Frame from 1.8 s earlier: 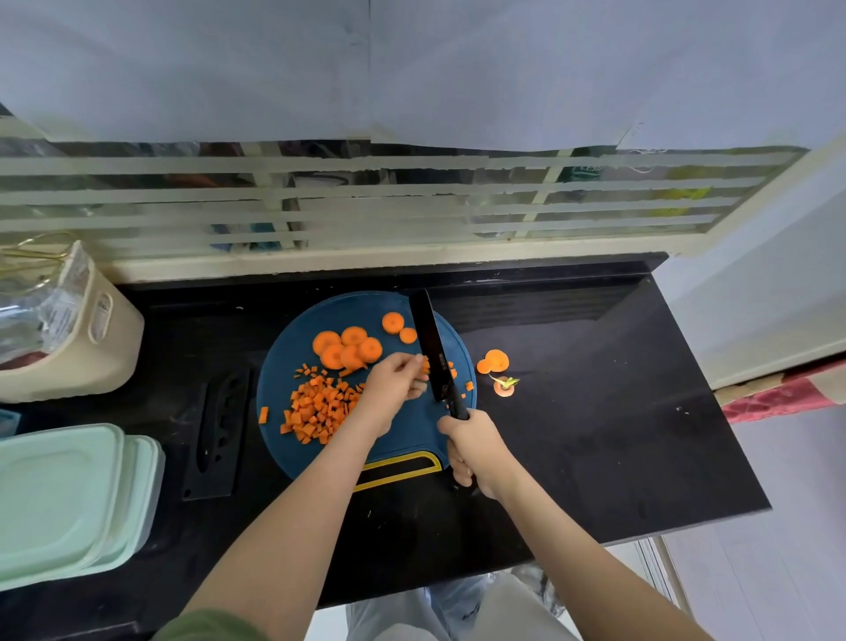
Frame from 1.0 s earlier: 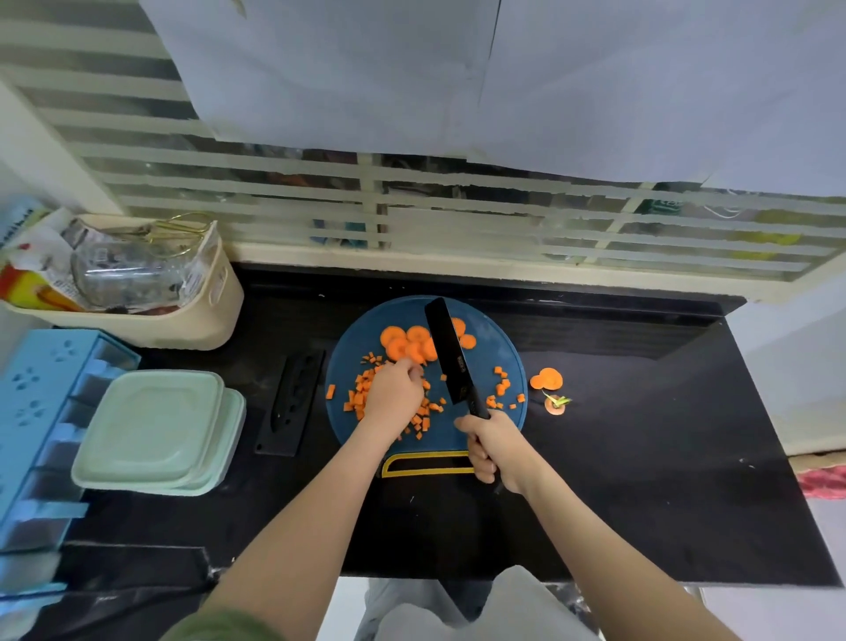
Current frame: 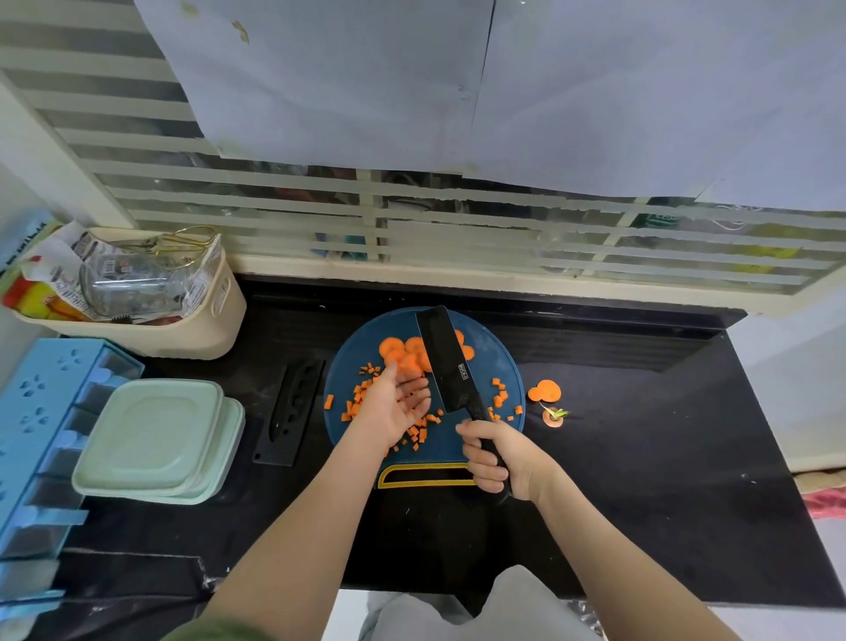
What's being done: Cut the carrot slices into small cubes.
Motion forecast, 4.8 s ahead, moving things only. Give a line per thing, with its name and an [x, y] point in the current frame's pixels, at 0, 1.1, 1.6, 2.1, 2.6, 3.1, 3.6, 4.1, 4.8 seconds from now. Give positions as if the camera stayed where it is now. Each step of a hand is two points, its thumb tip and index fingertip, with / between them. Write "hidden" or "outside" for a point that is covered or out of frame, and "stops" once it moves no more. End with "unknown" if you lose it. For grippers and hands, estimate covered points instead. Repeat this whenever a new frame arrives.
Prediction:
black kitchen knife: [461, 387] [544, 381] [517, 380] [505, 376] [488, 361] [458, 344] [451, 338] [463, 346] [516, 400]
stack of carrot slices: [393, 350] [393, 350] [393, 350] [393, 350] [391, 349] [390, 348] [388, 346] [399, 350] [489, 387]
left hand: [400, 361]/[423, 378] [497, 421]/[502, 404] [447, 415]/[442, 407] [411, 361]/[406, 334] [416, 346]/[414, 335] [406, 368]/[395, 349] [384, 336]/[378, 324] [401, 351]/[394, 327] [499, 389]/[478, 370]
right hand: [454, 429]/[479, 447] [535, 421]/[537, 427] [506, 417]/[505, 421] [492, 414]/[492, 418] [480, 399]/[480, 407] [454, 383]/[461, 392] [449, 379]/[456, 387] [458, 388]/[463, 396] [508, 440]/[509, 444]

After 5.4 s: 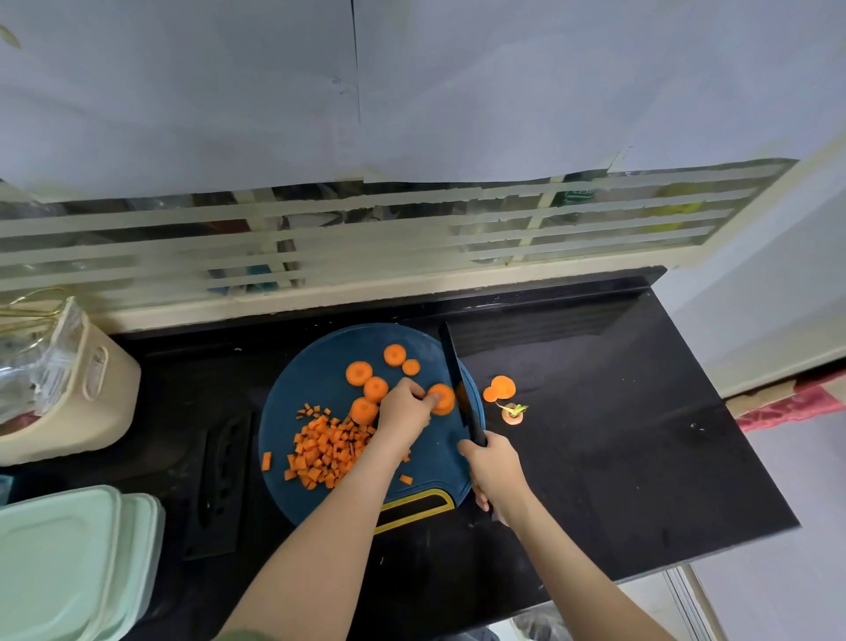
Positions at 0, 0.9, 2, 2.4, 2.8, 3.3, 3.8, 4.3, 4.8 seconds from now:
black kitchen knife: [465, 403] [456, 412] [452, 406] [453, 396] [448, 402] [444, 394] [444, 401] [440, 400] [461, 397]
left hand: [438, 392]/[426, 395] [436, 398]/[423, 403] [432, 395]/[429, 403] [430, 395]/[429, 403] [429, 394]/[430, 403] [425, 397]/[428, 404] [422, 397]/[428, 403] [422, 399]/[429, 404] [414, 407]/[424, 416]
right hand: [461, 441]/[458, 447] [456, 458]/[453, 464] [452, 450]/[452, 456] [451, 435]/[446, 440] [448, 445]/[446, 453] [442, 436]/[440, 440] [444, 443]/[442, 450] [433, 459]/[440, 447] [453, 449]/[469, 456]

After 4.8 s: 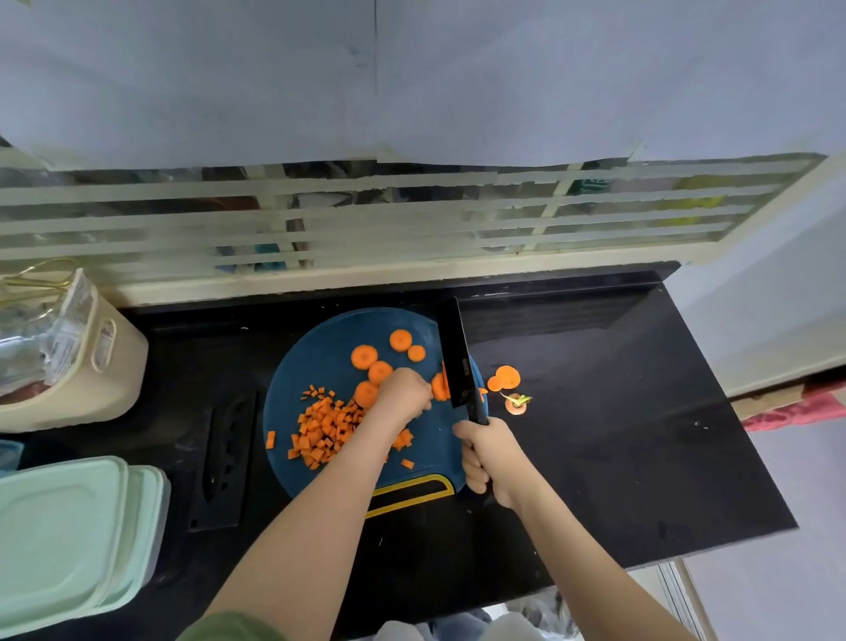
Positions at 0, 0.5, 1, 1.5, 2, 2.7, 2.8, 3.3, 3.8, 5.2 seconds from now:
black kitchen knife: [467, 383] [471, 378] [504, 380] [513, 387] [507, 389] [483, 408] [483, 408] [507, 381] [520, 378] [476, 408]
stack of carrot slices: [440, 386] [438, 387] [447, 379] [455, 367] [469, 401] [456, 397] [457, 396] [471, 393] [439, 400] [449, 398]
left hand: [419, 391]/[429, 401] [430, 341]/[460, 356] [440, 375]/[418, 365] [481, 383]/[453, 346] [468, 405]/[478, 381] [466, 410]/[440, 367] [461, 403]/[443, 369] [474, 377]/[466, 362] [477, 390]/[466, 371] [462, 422]/[438, 361]
right hand: [456, 434]/[473, 442] [458, 432]/[482, 453] [488, 427]/[511, 448] [507, 439]/[521, 451] [503, 436]/[508, 444] [484, 449]/[485, 455] [484, 451]/[484, 456] [501, 425]/[502, 433] [512, 423]/[512, 429] [478, 451]/[480, 453]

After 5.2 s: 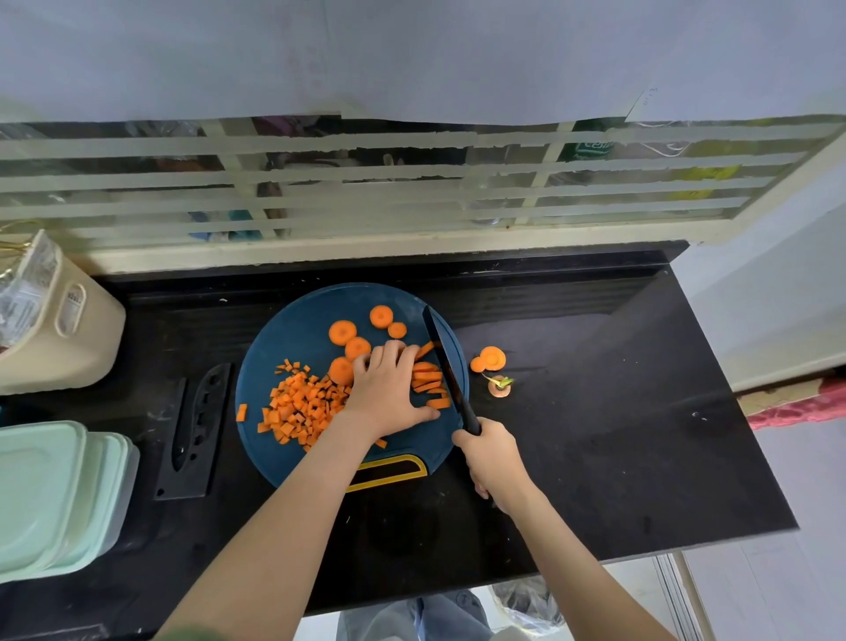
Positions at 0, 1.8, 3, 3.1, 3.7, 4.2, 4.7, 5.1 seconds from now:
black kitchen knife: [455, 389] [445, 375] [433, 367] [432, 366] [430, 383] [426, 385] [433, 378] [434, 385]
left hand: [440, 403]/[418, 339] [431, 390]/[420, 346] [419, 382]/[417, 362] [419, 382]/[416, 358] [409, 371]/[404, 373] [415, 376]/[406, 385] [412, 373]/[409, 382] [406, 367]/[401, 376]

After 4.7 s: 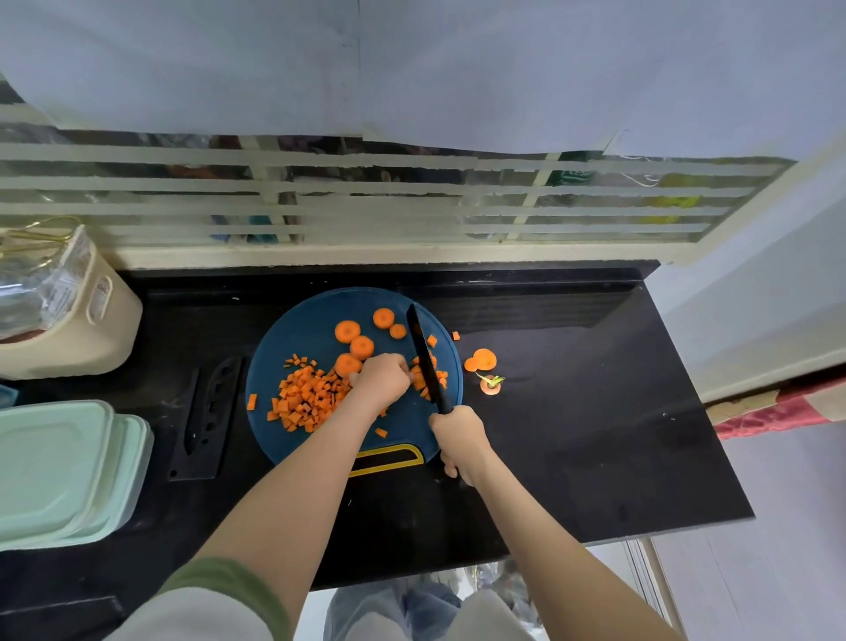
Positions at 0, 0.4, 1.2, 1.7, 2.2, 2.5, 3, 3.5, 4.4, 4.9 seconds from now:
black kitchen knife: [431, 375] [431, 381] [425, 374] [429, 374] [417, 384] stops
round carrot slice: [383, 317] [383, 317] [383, 317] [383, 317] [383, 317] [383, 317] [383, 317] [383, 317] [365, 318] [354, 319]
left hand: [411, 372]/[407, 379] [406, 365]/[400, 375] [417, 380]/[405, 382] [406, 370]/[399, 379] [388, 367]/[384, 379] [387, 372]/[388, 377] [384, 380]/[391, 382] [391, 362]/[394, 365] [386, 314]/[376, 303] [397, 318]/[397, 347]
right hand: [435, 418]/[437, 424] [434, 425]/[437, 431] [426, 412]/[421, 422] [430, 419]/[430, 429] [418, 431]/[418, 440] [415, 427]/[414, 436] [422, 435]/[420, 443] [418, 437]/[415, 441] [418, 433]/[418, 440] [425, 438]/[422, 444]

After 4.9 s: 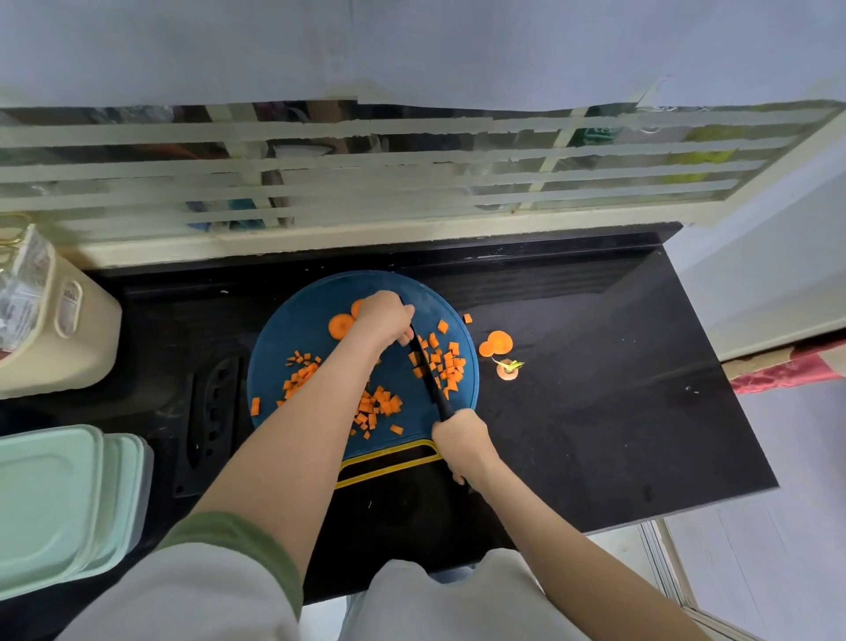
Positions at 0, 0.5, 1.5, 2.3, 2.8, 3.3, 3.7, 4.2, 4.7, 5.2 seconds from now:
black kitchen knife: [430, 377] [437, 376] [428, 374] [423, 371] [416, 360] [422, 393] [446, 379] [492, 337] [479, 325] [495, 313]
stack of carrot slices: [446, 365] [446, 365] [446, 365] [446, 365] [446, 365] [446, 365] [446, 365] [456, 357] [434, 400] [382, 390]
left hand: [404, 303]/[406, 335] [408, 323]/[410, 342] [356, 363]/[359, 380] [355, 335]/[401, 348] [351, 330]/[358, 341] [402, 366]/[396, 364] [335, 357]/[326, 328] [472, 352]/[452, 310] [428, 396]/[427, 376] [465, 387]/[452, 376]
right hand: [443, 430]/[441, 438] [444, 427]/[449, 435] [428, 422]/[455, 440] [428, 420]/[456, 432] [441, 402]/[449, 408] [456, 403]/[459, 391] [493, 404]/[497, 401] [508, 378]/[509, 388] [496, 367]/[499, 374] [497, 349]/[496, 357]

